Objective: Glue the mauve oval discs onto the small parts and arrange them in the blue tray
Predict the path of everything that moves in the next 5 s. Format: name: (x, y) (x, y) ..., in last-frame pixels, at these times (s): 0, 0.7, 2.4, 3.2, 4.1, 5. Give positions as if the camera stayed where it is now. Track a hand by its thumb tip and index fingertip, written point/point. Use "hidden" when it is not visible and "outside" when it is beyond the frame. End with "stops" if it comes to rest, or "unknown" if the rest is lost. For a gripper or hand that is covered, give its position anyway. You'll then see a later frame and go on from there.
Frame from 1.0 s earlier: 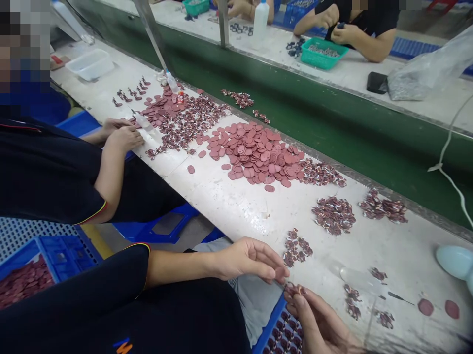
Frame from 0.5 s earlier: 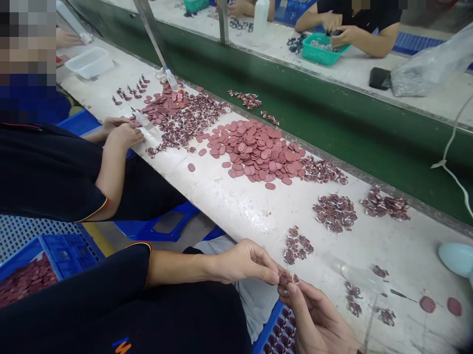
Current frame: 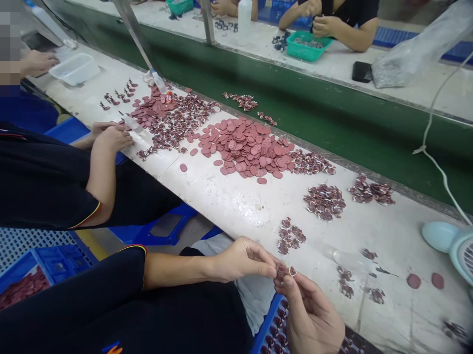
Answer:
small dark red part on mauve disc: (284, 272) outside hidden hidden hidden hidden
pile of small dark red parts: (371, 192) (371, 192) (371, 192) (374, 222) (379, 229) (379, 229)
left hand: (279, 278)/(277, 274) (256, 221)/(254, 216) (254, 217)/(258, 222) (255, 222)/(260, 224) (253, 223)/(258, 225) (253, 217)/(259, 222)

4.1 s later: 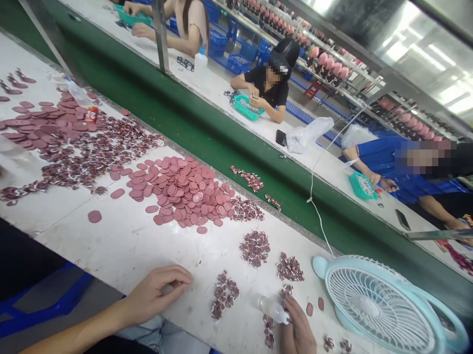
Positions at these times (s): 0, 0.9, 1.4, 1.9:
handful of small dark red parts: (250, 180) (250, 180) (266, 187) (269, 188)
right hand: (287, 322)/(284, 303) (290, 218)/(297, 211) (260, 189)/(269, 180) (264, 187)/(266, 186)

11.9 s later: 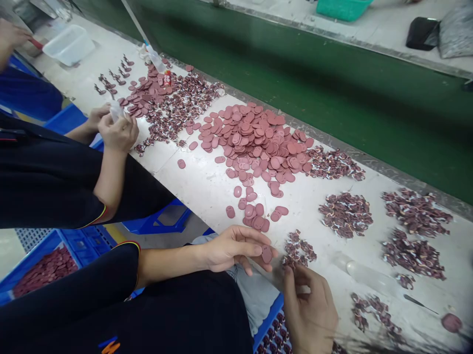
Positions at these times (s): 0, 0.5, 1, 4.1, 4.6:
mauve oval disc: (267, 254) (268, 262) (279, 281) outside hidden
small dark red part: (289, 264) (297, 276) (290, 289) outside hidden
mauve oval disc: hidden hidden hidden (270, 258) (286, 305)
left hand: (261, 252)/(270, 246) (265, 262)/(273, 256) (272, 286)/(287, 274) (264, 260)/(275, 252) (278, 308)/(290, 300)
right hand: (287, 258)/(296, 265) (295, 286)/(304, 275) (288, 299)/(297, 285) outside outside/(352, 353)

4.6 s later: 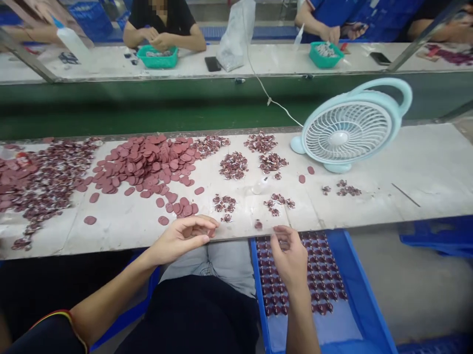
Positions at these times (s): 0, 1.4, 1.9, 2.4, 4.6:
mauve oval disc: (211, 232) (194, 214) (203, 227) (215, 244) (209, 231)
left hand: (206, 237)/(212, 228) (193, 222)/(195, 211) (195, 228)/(201, 223) (203, 245)/(220, 235) (202, 231)/(211, 235)

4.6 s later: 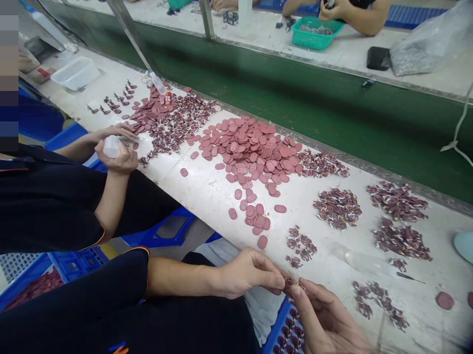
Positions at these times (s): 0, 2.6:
mauve oval disc: (289, 285) outside
left hand: (287, 285)/(284, 284) (262, 249)/(265, 246)

